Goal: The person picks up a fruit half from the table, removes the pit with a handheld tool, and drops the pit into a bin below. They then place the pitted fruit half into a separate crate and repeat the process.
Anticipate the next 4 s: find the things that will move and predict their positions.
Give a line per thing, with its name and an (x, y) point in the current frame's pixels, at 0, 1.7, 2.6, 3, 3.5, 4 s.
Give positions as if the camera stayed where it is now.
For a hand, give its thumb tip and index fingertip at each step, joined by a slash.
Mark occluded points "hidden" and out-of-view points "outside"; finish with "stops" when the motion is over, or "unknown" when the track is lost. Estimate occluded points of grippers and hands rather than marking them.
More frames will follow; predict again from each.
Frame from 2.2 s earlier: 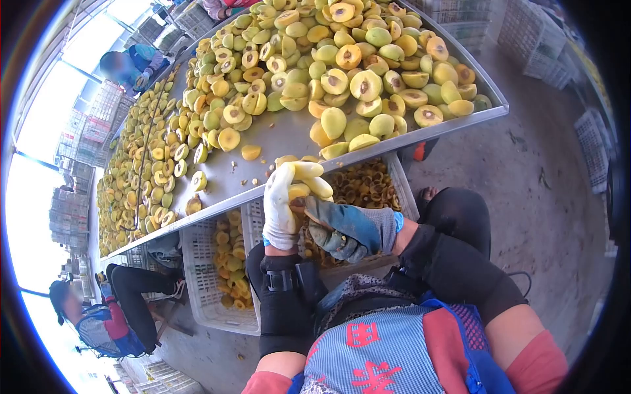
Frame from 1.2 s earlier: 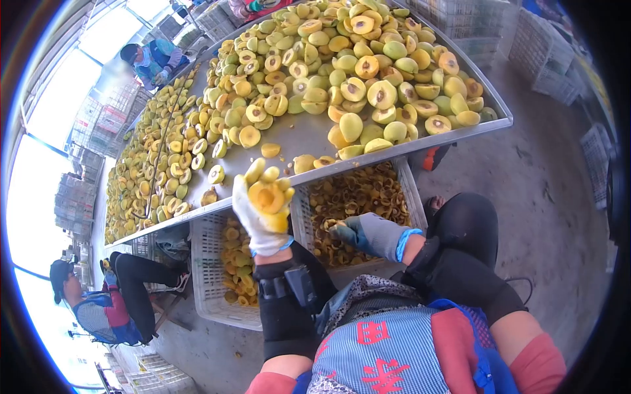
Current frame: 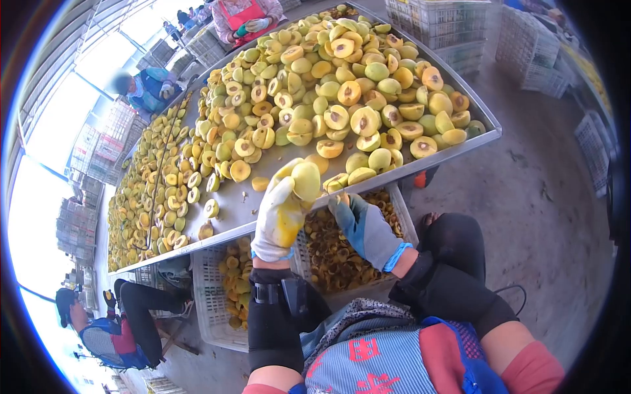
metal pitting tool: (343, 200) hidden (330, 240) (328, 230) (335, 200) (324, 207)
yellow-green peach half: (306, 180) (345, 216) (256, 235) hidden hidden hidden
yellow peach half: (317, 164) (317, 164) (317, 164) (317, 164) (294, 168) (317, 194)
left hand: (303, 183)/(299, 164) (319, 195)/(345, 205) (229, 223)/(239, 209) (253, 194)/(244, 186) (288, 154)/(296, 149) (285, 180)/(319, 176)
right hand: (332, 211)/(332, 209) (325, 234)/(315, 226) (319, 256)/(320, 260) (322, 236)/(331, 234) (327, 210)/(325, 211) (318, 217)/(312, 225)

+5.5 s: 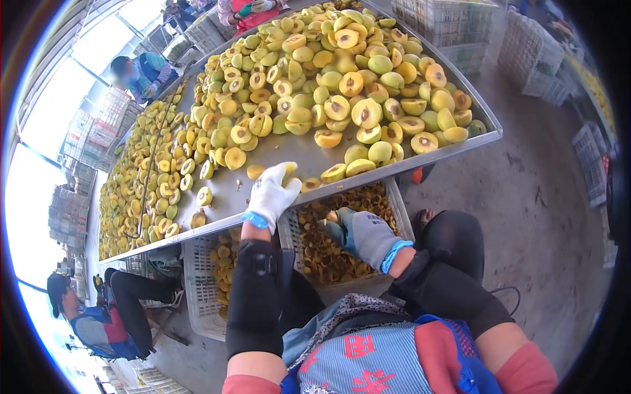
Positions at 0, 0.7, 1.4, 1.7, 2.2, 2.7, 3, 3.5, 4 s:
metal pitting tool: (330, 218) (317, 192) (317, 214) (320, 215) (325, 227) (329, 238) (331, 244) (329, 226) (326, 205)
yellow peach half: (288, 173) (301, 185) (309, 206) (312, 209) (329, 219) (308, 224) hidden hidden hidden
yellow peach half: (327, 138) (327, 138) (327, 138) (327, 138) (327, 138) (327, 138) (327, 138) (322, 135) (286, 162)
left hand: (294, 180)/(286, 166) (296, 177)/(300, 160) (294, 193)/(300, 185) (297, 198)/(305, 193) (315, 196)/(328, 215) (278, 193)/(293, 216) (195, 238)/(193, 233) (336, 134)/(316, 130) (292, 156)/(289, 151)
right hand: (327, 224)/(338, 222) (315, 205)/(311, 210) (312, 220)/(305, 225) (312, 223)/(304, 228) (316, 235)/(307, 233) (318, 257)/(318, 258) (333, 250)/(347, 250) (331, 242)/(345, 239) (329, 220)/(335, 214)

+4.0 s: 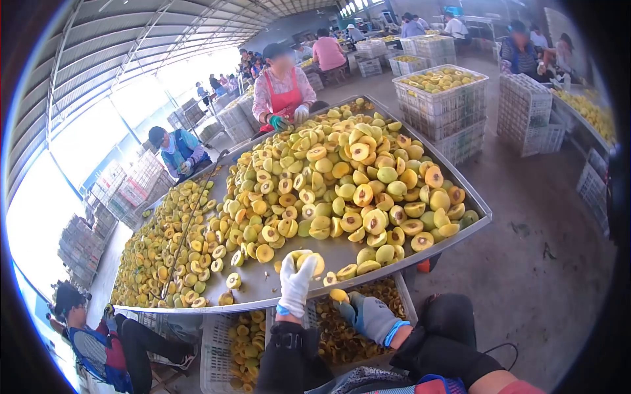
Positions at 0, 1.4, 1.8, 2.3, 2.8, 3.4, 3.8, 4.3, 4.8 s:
metal pitting tool: (339, 296) (320, 316) (335, 334) (351, 310) (347, 291) (332, 297) (333, 302) (331, 298) (331, 304)
yellow peach half: (309, 263) (323, 307) (245, 314) hidden hidden hidden hidden hidden hidden
yellow-green peach half: (347, 272) (347, 272) (347, 272) (349, 265) (323, 273) (324, 292) (328, 297) (327, 293) (327, 302)
left hand: (314, 259)/(312, 254) (315, 288)/(329, 301) (233, 302)/(238, 298) (355, 264)/(343, 260) (318, 259)/(319, 256) (300, 279)/(322, 272) (306, 281)/(327, 278) (313, 283)/(326, 271) (318, 297)/(326, 283)
right hand: (340, 307)/(346, 303) (325, 317)/(327, 339) (334, 335)/(345, 336) (348, 314)/(359, 313) (341, 299)/(342, 297) (329, 303)/(330, 306) (329, 308)/(322, 313) (333, 304)/(327, 309) (332, 309)/(319, 316)

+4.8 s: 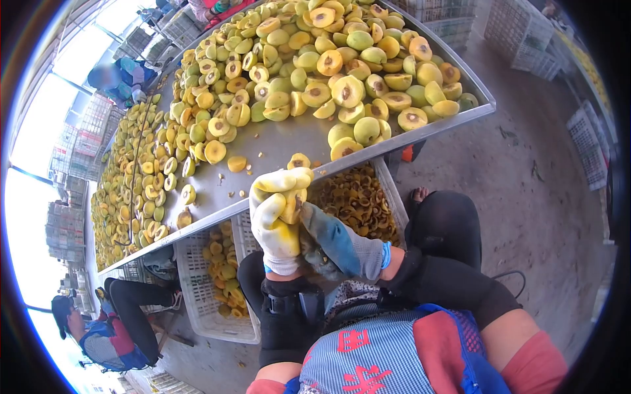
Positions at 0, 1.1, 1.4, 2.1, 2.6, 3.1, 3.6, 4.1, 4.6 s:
metal pitting tool: (299, 206) (308, 209) (303, 219) (293, 243) (324, 201) (332, 191) (308, 181) (289, 189) (293, 205)
yellow-green peach half: (292, 205) (308, 201) (312, 200) (249, 226) hidden hidden hidden hidden hidden
yellow-green peach half: (345, 150) (345, 150) (345, 150) (345, 150) (345, 150) (339, 143) (283, 168) (276, 190) (287, 196)
left hand: (276, 199)/(286, 176) (281, 181)/(302, 178) (285, 177)/(308, 185) (213, 217)/(229, 217) (290, 150)/(276, 139) (338, 152)/(332, 139) (279, 171)/(273, 152) (279, 179)/(276, 163) (273, 187)/(287, 177)
right hand: (300, 213)/(285, 224) (301, 218)/(295, 221) (293, 216)/(279, 215) (297, 252)/(303, 260) (328, 214)/(344, 208) (334, 202)/(347, 195) (308, 198)/(309, 199) (292, 200)/(286, 221) (293, 216)/(288, 228)

